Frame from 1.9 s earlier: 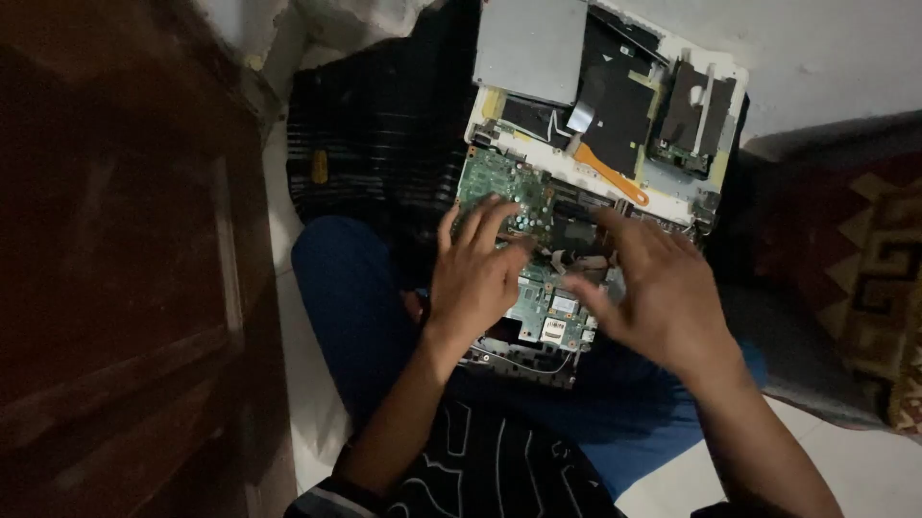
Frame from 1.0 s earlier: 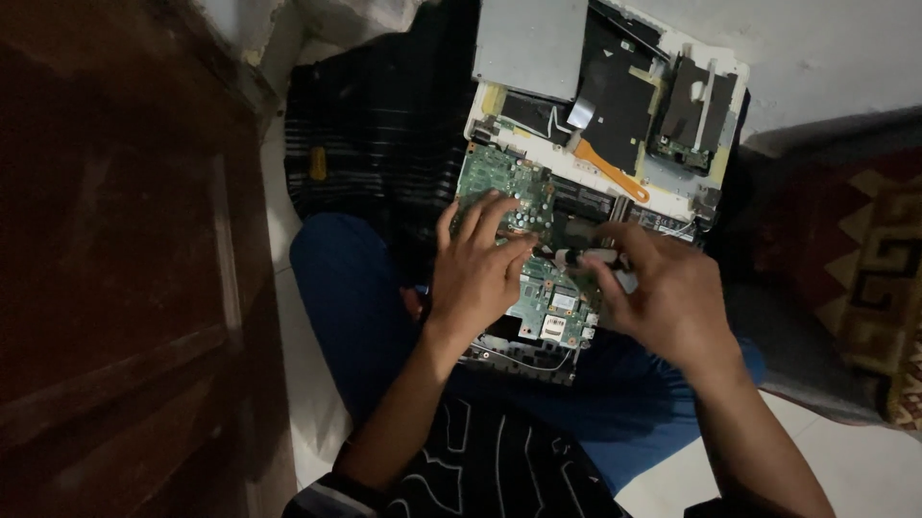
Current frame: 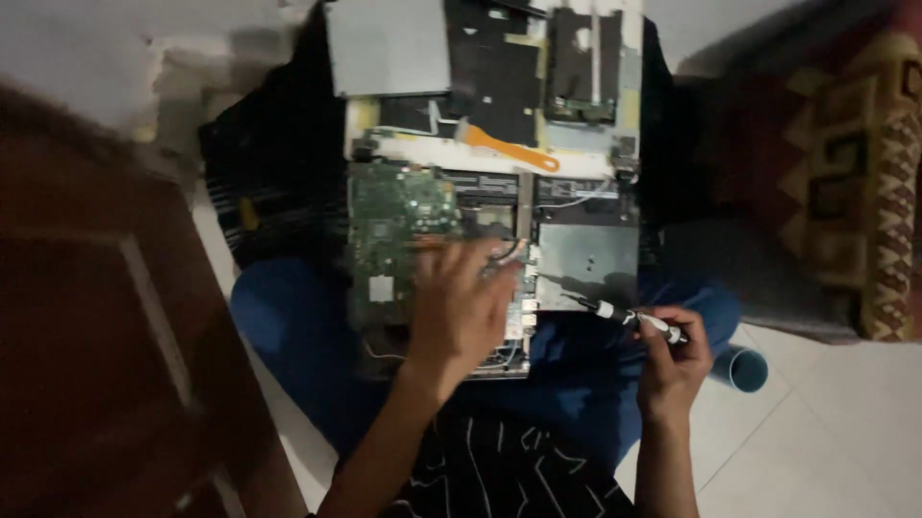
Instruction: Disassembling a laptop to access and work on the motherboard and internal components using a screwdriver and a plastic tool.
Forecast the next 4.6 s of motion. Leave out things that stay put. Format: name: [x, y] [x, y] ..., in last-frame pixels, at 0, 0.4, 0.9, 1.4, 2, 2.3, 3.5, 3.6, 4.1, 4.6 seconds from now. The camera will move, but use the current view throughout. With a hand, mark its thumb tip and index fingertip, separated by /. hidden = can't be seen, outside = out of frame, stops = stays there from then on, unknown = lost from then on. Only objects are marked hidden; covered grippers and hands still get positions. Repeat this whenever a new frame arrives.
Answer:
black and white screwdriver: [628, 317] [637, 323] [660, 324] [642, 324] [605, 381] [646, 373] [677, 365] stops
left hand: [509, 283]/[517, 269] [595, 300]/[585, 301] [597, 262]/[590, 251] [419, 269]/[417, 249] [423, 270]/[417, 254] [468, 270]/[465, 265] [620, 258]/[611, 262] [615, 261]/[608, 263] [616, 256]/[603, 264] [604, 263]/[588, 263]
right hand: [644, 319]/[658, 313] [656, 324]/[667, 317] [675, 327]/[685, 323] [651, 331]/[671, 326] [624, 371]/[630, 367] [666, 361]/[671, 363] [698, 352]/[695, 349] stops

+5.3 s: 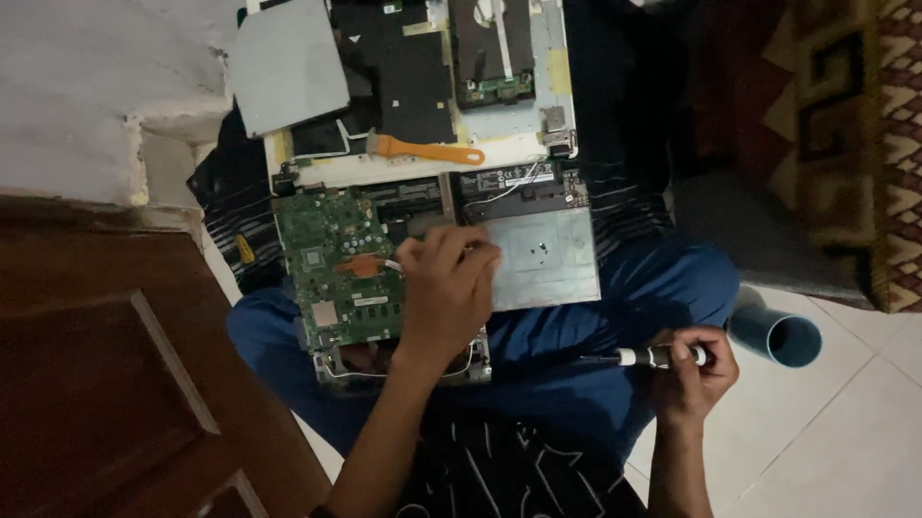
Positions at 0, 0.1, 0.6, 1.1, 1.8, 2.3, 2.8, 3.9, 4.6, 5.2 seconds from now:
black and white screwdriver: [651, 357] [651, 357] [634, 334] [351, 293] [320, 293] [313, 295] [294, 305] [267, 304] [260, 305] [268, 302]
left hand: [495, 252]/[495, 254] [483, 261]/[482, 263] [318, 297]/[312, 282] [347, 292]/[305, 260] [356, 290]/[317, 274] [349, 285]/[329, 277] [350, 286]/[332, 281] [338, 292]/[334, 290] stops
right hand: [671, 341]/[674, 335] [672, 340]/[675, 335] [653, 332]/[665, 327] [360, 302]/[361, 291] [326, 295]/[324, 290] [316, 306]/[323, 290] [311, 326]/[308, 317] [263, 308]/[285, 305] [265, 321]/[240, 292] [260, 322]/[268, 292]

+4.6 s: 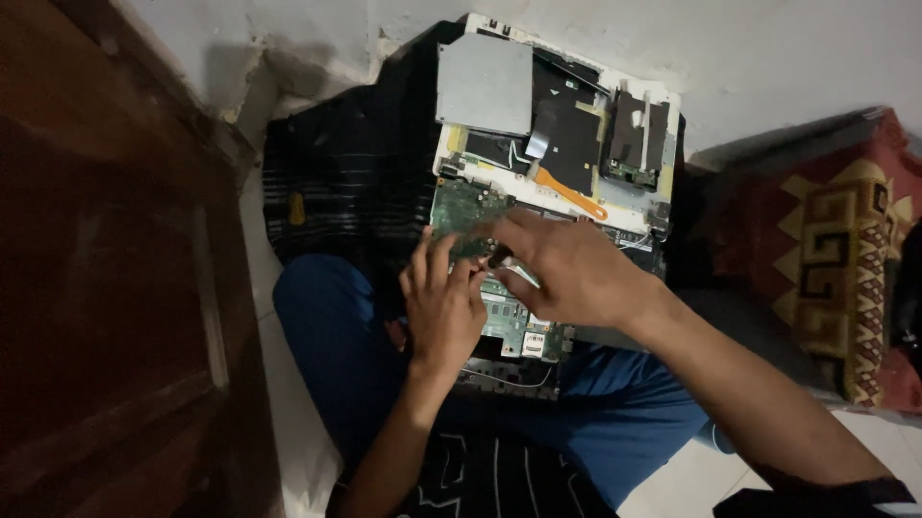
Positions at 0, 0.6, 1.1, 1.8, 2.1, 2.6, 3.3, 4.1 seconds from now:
black and white screwdriver: [500, 258] [501, 258] [503, 258] [511, 262] [520, 261] [533, 259] [683, 311] [693, 367]
left hand: [481, 273]/[472, 276] [480, 277]/[474, 275] [483, 271]/[475, 273] [488, 278]/[477, 273] [488, 274]/[476, 272] [485, 271]/[478, 272] [477, 272]/[482, 274] [642, 305]/[627, 307]
right hand: [498, 272]/[482, 240] [489, 272]/[500, 250] [508, 266]/[501, 246] [512, 272]/[510, 250] [517, 270]/[522, 257] [537, 281]/[534, 249] [693, 314]/[704, 304] [711, 372]/[714, 364]

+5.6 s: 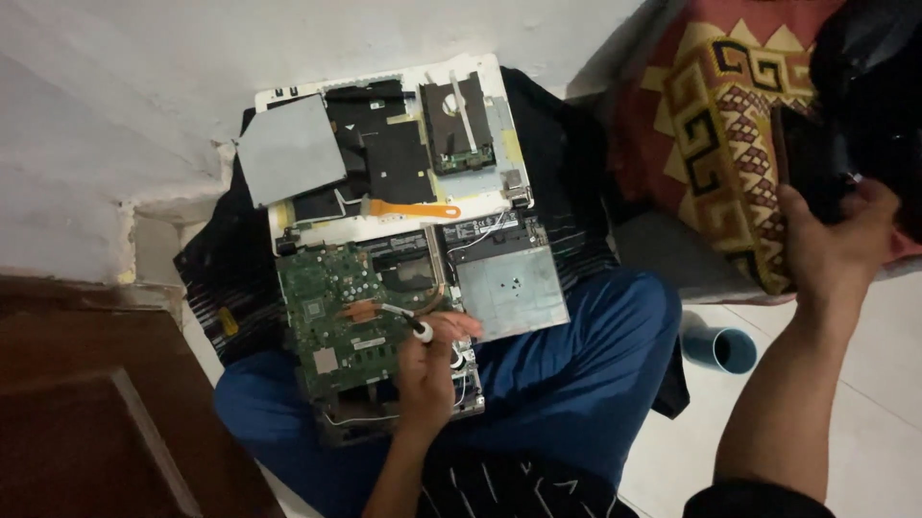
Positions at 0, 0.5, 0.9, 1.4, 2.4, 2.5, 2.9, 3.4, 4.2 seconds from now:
black and white screwdriver: [422, 329] [424, 330] [425, 329] [421, 333] [456, 387] [487, 383] [477, 374] [415, 395] [427, 386]
black smartphone: [817, 161] [820, 158] [822, 158] [800, 151] hidden hidden hidden hidden hidden
left hand: [446, 327]/[462, 339] [445, 326]/[463, 340] [445, 327]/[463, 337] [438, 330]/[463, 342] [399, 416]/[409, 382] [358, 399]/[356, 377] [321, 359]/[300, 345] [335, 356]/[320, 342] [344, 320]/[318, 315]
right hand: [789, 188]/[857, 183] [790, 194]/[891, 171] [791, 193]/[896, 169] [797, 180]/[888, 184] [476, 413]/[465, 395] [506, 401]/[495, 382] [483, 389]/[485, 358] [425, 415]/[416, 389] [440, 405]/[432, 376]

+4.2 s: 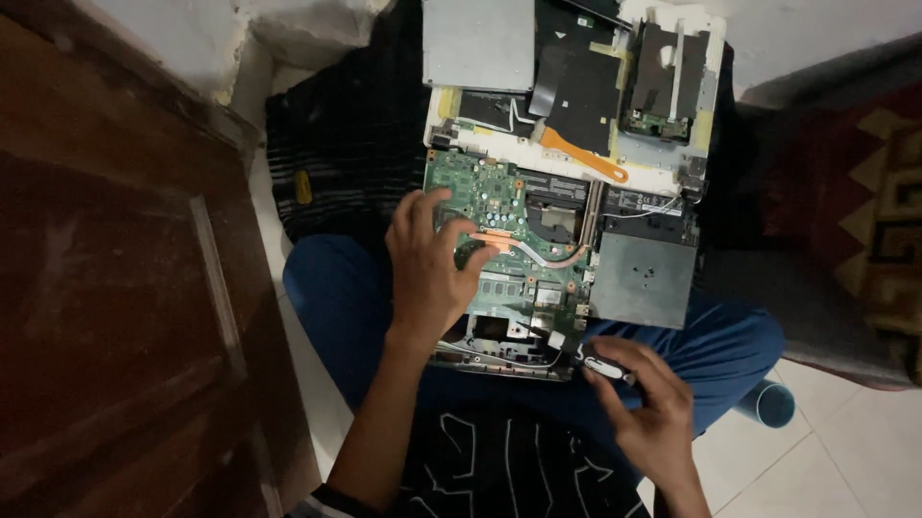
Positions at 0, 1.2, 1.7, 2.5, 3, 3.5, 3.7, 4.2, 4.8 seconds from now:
black and white screwdriver: [579, 354] [663, 370] [719, 363] [717, 354] [712, 354] [704, 345] [635, 343] [477, 281] [460, 268]
copper heat pipe heatsink: [546, 263] [562, 268] [607, 258] [648, 159] stops
left hand: [494, 251]/[471, 235] [521, 262]/[522, 245] [565, 226]/[557, 219] [609, 135]/[593, 131] [624, 150]/[615, 130] [428, 291]/[415, 264] [436, 296]/[420, 262] [442, 288]/[425, 259] [438, 283]/[425, 261]
right hand: [585, 378]/[592, 348] [661, 386]/[673, 365] [719, 375]/[733, 364] [721, 364]/[732, 355] [717, 363]/[732, 357] [727, 357]/[725, 353] [637, 355]/[649, 340] [478, 289]/[477, 272] [458, 278]/[467, 264]

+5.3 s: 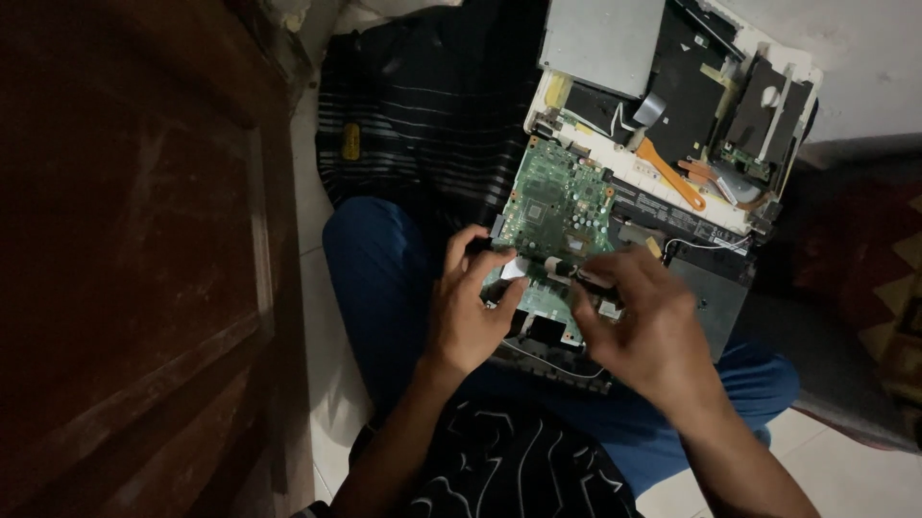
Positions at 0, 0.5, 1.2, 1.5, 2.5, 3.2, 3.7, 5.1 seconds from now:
black and white screwdriver: [576, 273] [556, 259] [566, 264] [563, 261] [561, 269] [567, 267] [568, 267] [656, 299]
right hand: [567, 290]/[581, 273] [609, 277]/[573, 285] [567, 274]/[558, 218] [567, 279]/[561, 244] [577, 277]/[534, 243] [545, 294]/[562, 219] [553, 280]/[571, 246] [657, 310]/[681, 286]

